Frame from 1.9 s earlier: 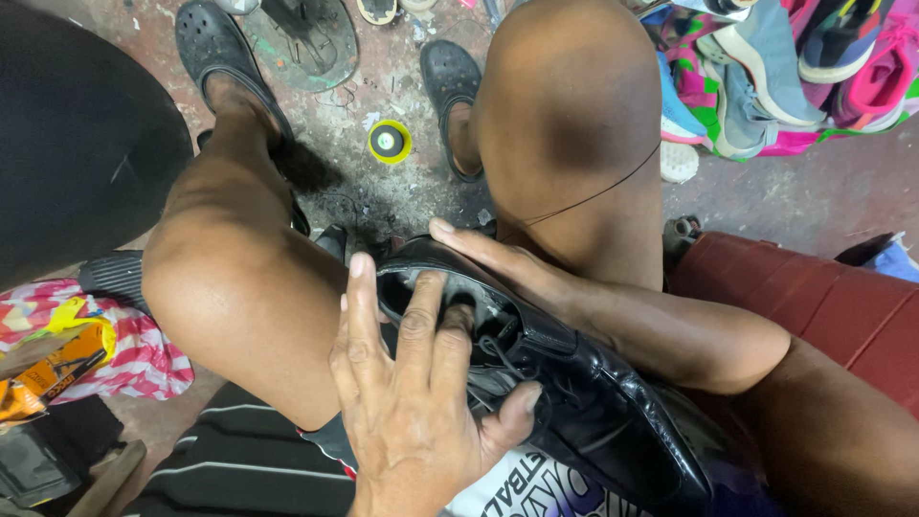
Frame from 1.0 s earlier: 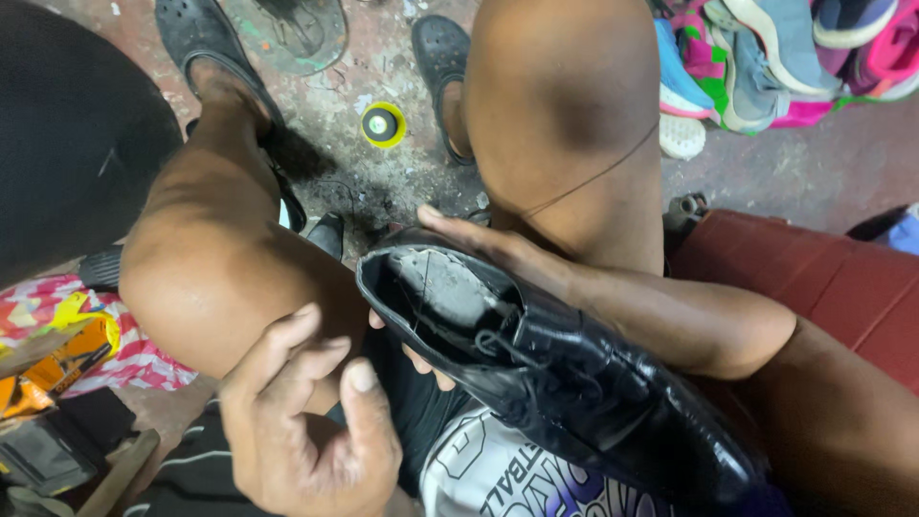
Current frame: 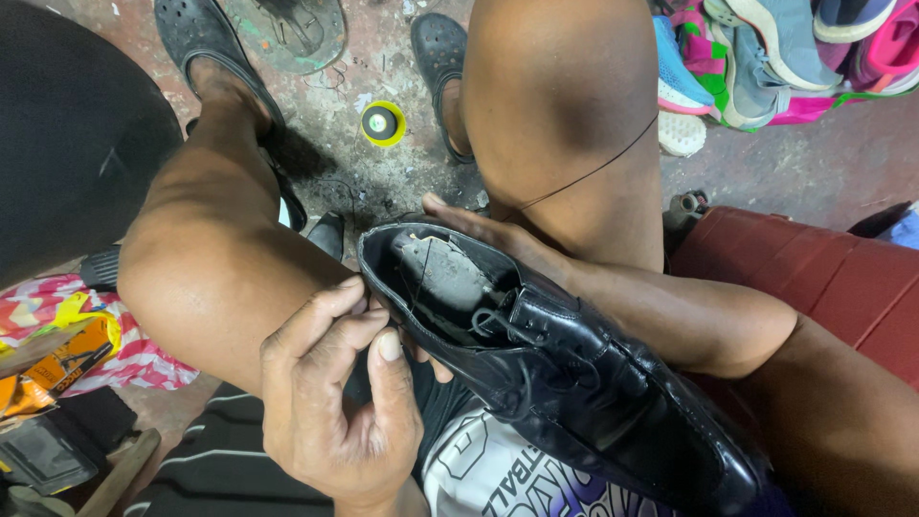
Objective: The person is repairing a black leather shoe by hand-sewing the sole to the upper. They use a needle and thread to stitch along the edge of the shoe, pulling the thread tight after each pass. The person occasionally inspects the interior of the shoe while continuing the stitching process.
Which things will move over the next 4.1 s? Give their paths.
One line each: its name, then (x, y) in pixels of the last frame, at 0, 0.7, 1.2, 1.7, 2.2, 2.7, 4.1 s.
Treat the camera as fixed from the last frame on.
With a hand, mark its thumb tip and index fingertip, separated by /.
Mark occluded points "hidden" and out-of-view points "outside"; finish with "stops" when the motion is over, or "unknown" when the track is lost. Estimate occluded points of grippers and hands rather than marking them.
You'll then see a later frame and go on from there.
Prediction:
black leather dress shoe: (546, 366) (542, 363) (535, 364) (538, 360) (539, 365) (523, 359) (394, 351)
black sewing thread: (424, 273) (423, 280) (579, 180) (421, 284) (394, 293) (382, 280) (497, 204)
left hand: (384, 319)/(362, 306) (408, 320)/(385, 303) (440, 323)/(419, 296) (408, 335)/(395, 321) (354, 317)/(342, 307) (316, 348)/(299, 329) (299, 357)/(320, 281)
right hand: (430, 194)/(392, 298) (456, 162)/(394, 249) (467, 146)/(400, 224) (449, 160)/(389, 235) (444, 162)/(388, 233) (444, 163)/(393, 229) (568, 213)/(536, 216)

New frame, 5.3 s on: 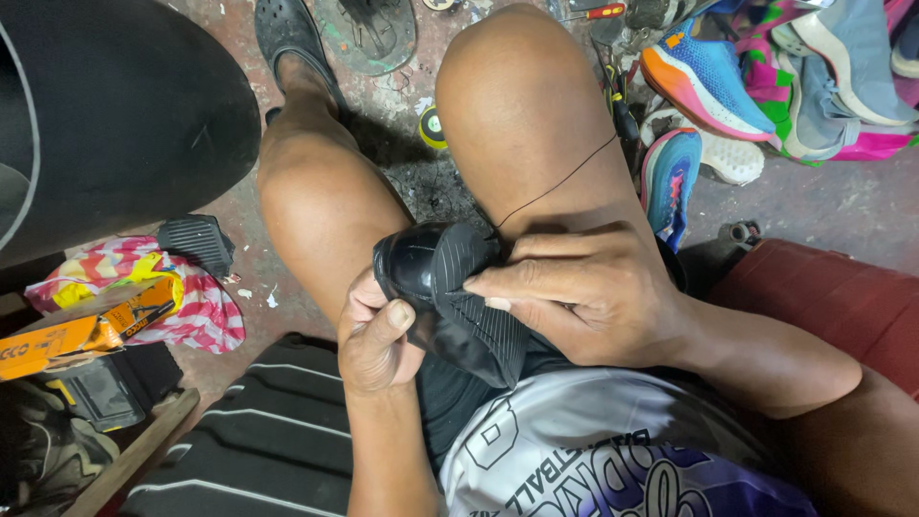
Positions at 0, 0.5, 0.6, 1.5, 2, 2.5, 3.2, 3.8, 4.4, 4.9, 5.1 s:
black leather dress shoe: (448, 299) (438, 303) (432, 305) (451, 285) (448, 272) (441, 270) (445, 274) (442, 279) (430, 275) (424, 261) (460, 239)
stitching awl needle with brass handle: (467, 293) (427, 290) (418, 292) (459, 245) (451, 235) hidden hidden hidden hidden hidden hidden
left hand: (400, 312)/(422, 264) (366, 301)/(399, 249) (357, 300)/(392, 247) (433, 283)/(428, 260) (449, 281)/(447, 268) (447, 282)/(443, 266) (460, 283)/(444, 260) (454, 287)/(438, 266) (445, 279)/(433, 262) (431, 280)/(409, 254) (410, 267)/(340, 229)
right hand: (500, 299)/(476, 282) (478, 298)/(445, 281) (469, 299)/(432, 281) (508, 253)/(467, 240) (517, 260)/(456, 237) (506, 270)/(456, 236) (509, 275)/(478, 236) (480, 264)/(480, 251) (479, 265)/(457, 241) (470, 207)/(464, 200) (509, 165)/(509, 167)

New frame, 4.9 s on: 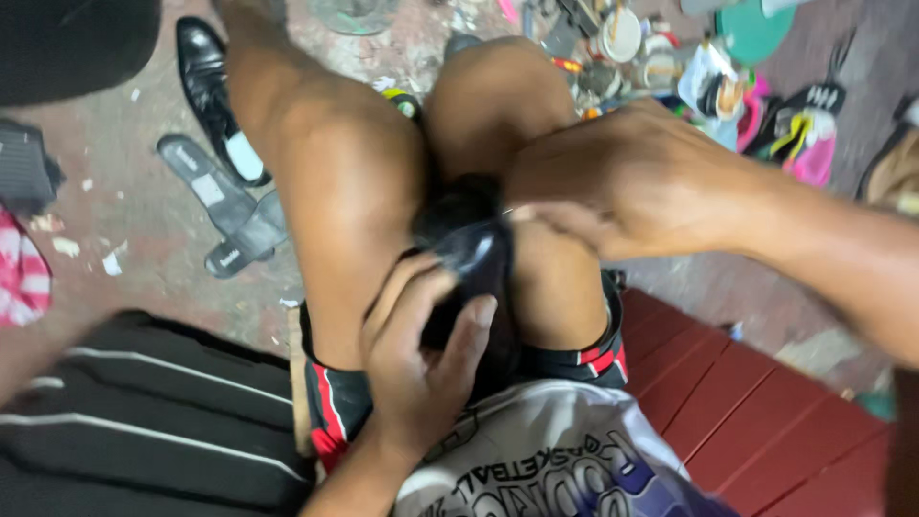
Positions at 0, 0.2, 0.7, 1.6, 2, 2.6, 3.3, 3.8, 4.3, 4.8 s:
black leather dress shoe: (467, 266) (484, 246) (548, 324) (514, 324) (511, 299) (492, 270) (470, 281) (465, 270) (469, 283) (467, 291)
black sewing thread: (619, 181) (619, 181) (619, 181) (619, 181) (619, 181) (619, 181) (619, 181) (619, 181) (583, 201) (555, 216)
left hand: (472, 288)/(450, 256) (471, 272)/(406, 216) (530, 258)/(499, 203) (528, 300)/(540, 236) (520, 281)/(516, 267) (467, 260)/(473, 253) (458, 263)/(461, 292) (453, 251)/(449, 264) (467, 264)/(465, 268) (439, 297)/(435, 287)
right hand: (529, 215)/(519, 207) (560, 180)/(553, 183) (582, 190)/(579, 199) (562, 201)/(556, 204) (557, 195)/(547, 199) (568, 234)/(550, 221) (562, 254)/(546, 234) (560, 257)/(541, 227) (546, 269)/(571, 239) (584, 223)/(643, 206)

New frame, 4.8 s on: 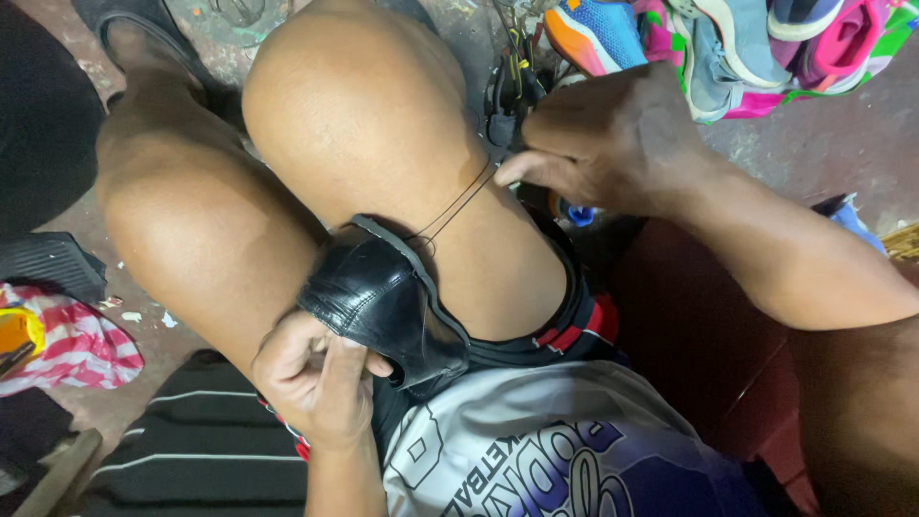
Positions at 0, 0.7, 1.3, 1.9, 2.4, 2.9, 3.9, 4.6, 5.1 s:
black leather dress shoe: (388, 302) (366, 267) (366, 267) (366, 267) (366, 267) (366, 267) (400, 314) (404, 308) (392, 309)
stitching awl needle with brass handle: hidden hidden (556, 247) hidden hidden hidden (494, 235) (490, 231) (475, 236)
black sewing thread: (457, 205) (456, 192) (468, 266) (463, 222) (449, 193) (466, 223) (465, 259) (316, 319) (307, 316)
left hand: (350, 319)/(349, 307) (448, 265)/(447, 250) (410, 296)/(408, 217) (487, 296)/(401, 185) (473, 282)/(333, 159) (295, 344)/(310, 327) (361, 336)/(337, 305) (231, 374)/(275, 376) (273, 367)/(253, 424)
right hand: (505, 198)/(569, 161) (495, 323)/(512, 253) (517, 280)/(518, 274) (599, 60)/(603, 54) (668, 94)/(655, 99) (511, 227)/(461, 152) (431, 315)/(403, 206) (425, 319)/(394, 203) (408, 324)/(378, 216)

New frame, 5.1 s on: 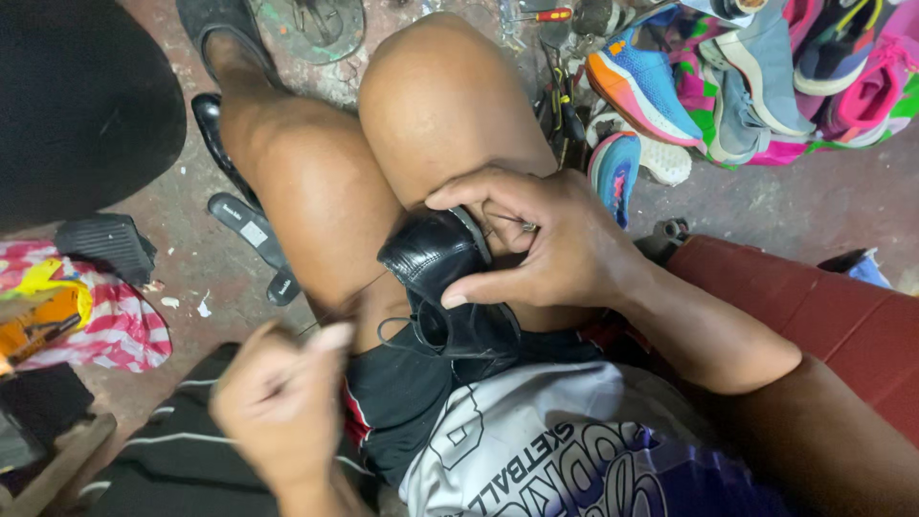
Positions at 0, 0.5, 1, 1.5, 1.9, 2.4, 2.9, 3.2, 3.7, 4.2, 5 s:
black leather dress shoe: (448, 284) (447, 285) (433, 282) (435, 278) (446, 273) (445, 285) (444, 298) (408, 318) (417, 328) (420, 321) (465, 283)
stitching awl needle with brass handle: (527, 227) (521, 225) (496, 237) (471, 250) (575, 212) (510, 219) (563, 233) (508, 267) (418, 321) (437, 314) (523, 280)
black sewing thread: (366, 287) (359, 282) (464, 245) (459, 251) (359, 249) (341, 277) (289, 328) stops
left hand: (325, 335)/(301, 386) (331, 320)/(315, 308) (400, 278)/(410, 284) (385, 284)/(369, 307) (406, 278)/(405, 248) (429, 314)/(417, 278) (419, 300)/(411, 259) (320, 312)/(330, 244) (343, 329)/(363, 259) (358, 335)/(380, 263) (475, 322)/(466, 296)
right hand: (457, 303)/(442, 202) (454, 299)/(440, 192) (494, 325)/(464, 183) (474, 273)/(484, 254) (565, 181)/(556, 221) (468, 239)/(492, 259) (592, 183)/(555, 200) (589, 217)/(574, 189) (467, 329)/(428, 309) (478, 316)/(445, 300) (563, 287)/(533, 271)

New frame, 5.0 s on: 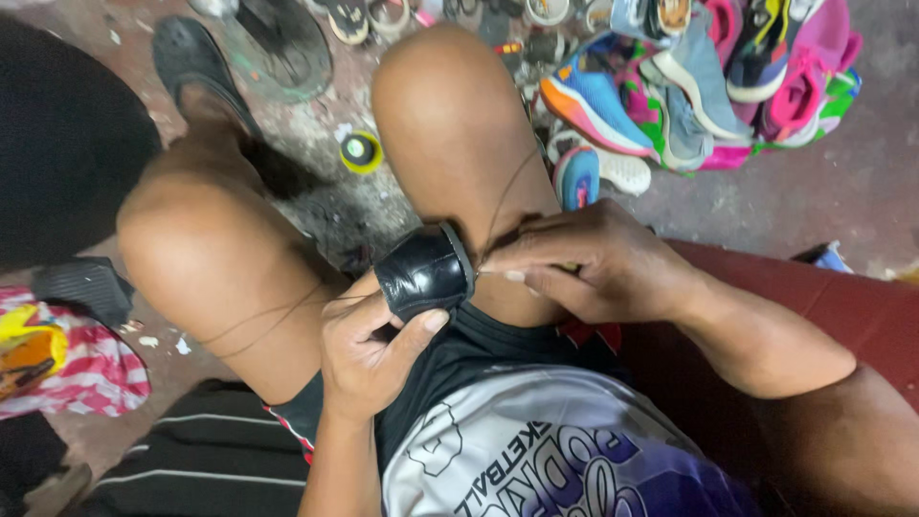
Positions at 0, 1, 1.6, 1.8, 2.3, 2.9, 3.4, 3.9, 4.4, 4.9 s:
black leather dress shoe: (427, 273) (433, 265) (425, 268) (421, 267) (430, 258) (452, 271) (437, 269) (423, 277) (420, 280) (416, 280)
stitching awl needle with brass handle: (485, 271) hidden (478, 259) (491, 254) (521, 242) (556, 227) (546, 234) hidden hidden hidden
black sewing thread: (266, 323) (266, 323) (266, 323) (266, 323) (266, 323) (266, 323) (278, 331) (301, 313) (288, 326) (287, 325)
left hand: (444, 315)/(434, 292) (458, 310)/(444, 282) (455, 307)/(436, 279) (452, 303)/(434, 277) (384, 314)/(383, 319) (357, 333)/(307, 292) (367, 312)/(389, 303) (408, 296)/(420, 304) (413, 291)/(419, 307) (416, 292)/(417, 312)
right hand: (524, 276)/(494, 262) (527, 276)/(490, 260) (504, 263)/(495, 259) (496, 262)/(487, 256) (502, 245)/(501, 240) (522, 240)/(524, 241) (510, 250)/(501, 243) (503, 256)/(476, 249) stops

